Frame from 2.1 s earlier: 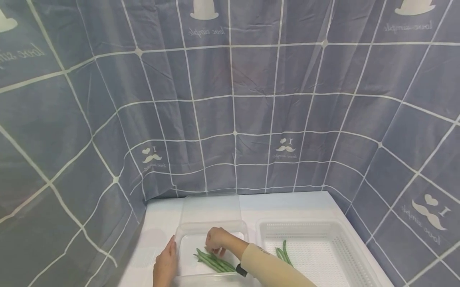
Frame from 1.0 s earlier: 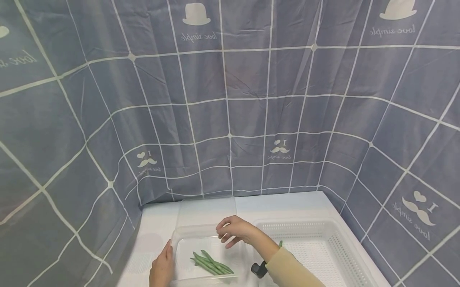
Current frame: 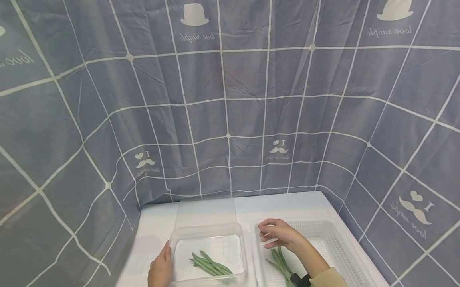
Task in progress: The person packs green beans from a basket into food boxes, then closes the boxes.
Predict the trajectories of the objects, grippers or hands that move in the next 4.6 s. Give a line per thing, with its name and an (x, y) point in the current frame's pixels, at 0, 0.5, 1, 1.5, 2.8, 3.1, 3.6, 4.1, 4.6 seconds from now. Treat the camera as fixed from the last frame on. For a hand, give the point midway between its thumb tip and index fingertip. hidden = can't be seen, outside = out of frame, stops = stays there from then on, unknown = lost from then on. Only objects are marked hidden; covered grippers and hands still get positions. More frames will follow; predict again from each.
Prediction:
green bean: (285, 265) (285, 265) (285, 265) (285, 265) (276, 259) (275, 259) (279, 259) (283, 257) (273, 250)
right hand: (256, 230) (270, 234) (284, 236) (289, 245) (277, 259) (277, 259) (279, 256) (278, 248) (269, 240)

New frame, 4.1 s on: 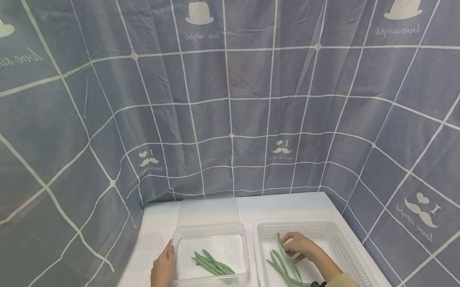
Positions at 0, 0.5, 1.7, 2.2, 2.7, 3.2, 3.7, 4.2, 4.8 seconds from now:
green bean: (290, 258) (279, 250) (248, 241) (240, 242) (234, 246) (227, 247) (221, 253) (218, 257) (218, 261)
right hand: (280, 248) (271, 240) (240, 231) (232, 234) (225, 238) (218, 241) (212, 247) (210, 252) (212, 259)

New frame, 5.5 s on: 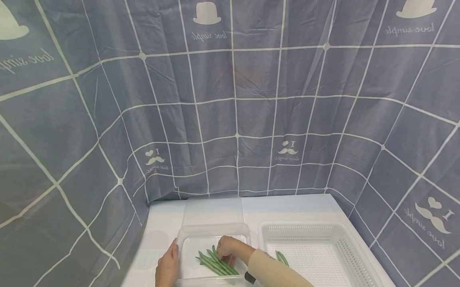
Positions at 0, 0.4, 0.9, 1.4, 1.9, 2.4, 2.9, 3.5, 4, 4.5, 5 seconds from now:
right hand: (216, 259) (218, 257) (215, 252) (215, 241) (230, 234) (248, 231) (265, 227) (287, 232) (297, 237) (299, 243) (298, 252)

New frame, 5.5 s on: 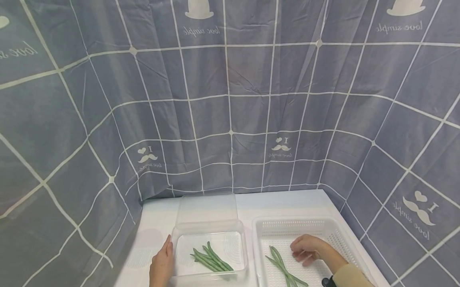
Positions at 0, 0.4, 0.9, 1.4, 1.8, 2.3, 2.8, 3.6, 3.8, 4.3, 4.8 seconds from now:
long green bean: (282, 267) (282, 267) (281, 266) (280, 266) (279, 266) (281, 263) (281, 257) (280, 242) (278, 237) (279, 230) (272, 227)
curved green bean: (284, 268) (284, 268) (284, 268) (284, 271) (284, 271) (284, 268) (283, 257) (279, 245) (279, 244) (282, 261) (282, 261)
right hand: (289, 250) (284, 255) (276, 258) (274, 261) (274, 262) (275, 258) (274, 247) (272, 231) (271, 227) (273, 221) (265, 215)

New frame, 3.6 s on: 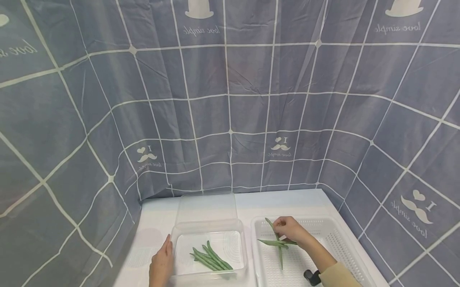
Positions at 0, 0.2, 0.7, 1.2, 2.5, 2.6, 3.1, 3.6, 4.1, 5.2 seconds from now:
long green bean: (279, 241) (277, 236) (278, 230) (271, 226) (235, 224) (234, 225) (225, 232) (218, 244) (214, 252) (213, 258)
curved green bean: (279, 243) (280, 242) (285, 256) stops
right hand: (271, 230) (270, 226) (272, 220) (264, 214) (228, 212) (226, 213) (215, 220) (207, 235) (203, 245) (204, 253)

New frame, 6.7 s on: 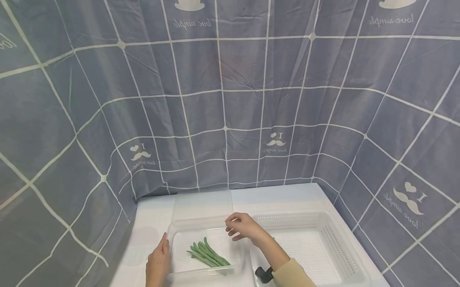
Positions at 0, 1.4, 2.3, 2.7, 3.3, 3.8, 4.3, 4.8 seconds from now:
right hand: (224, 225) (277, 230) (276, 249) (273, 252) (271, 251) (269, 252) (268, 249) (268, 243)

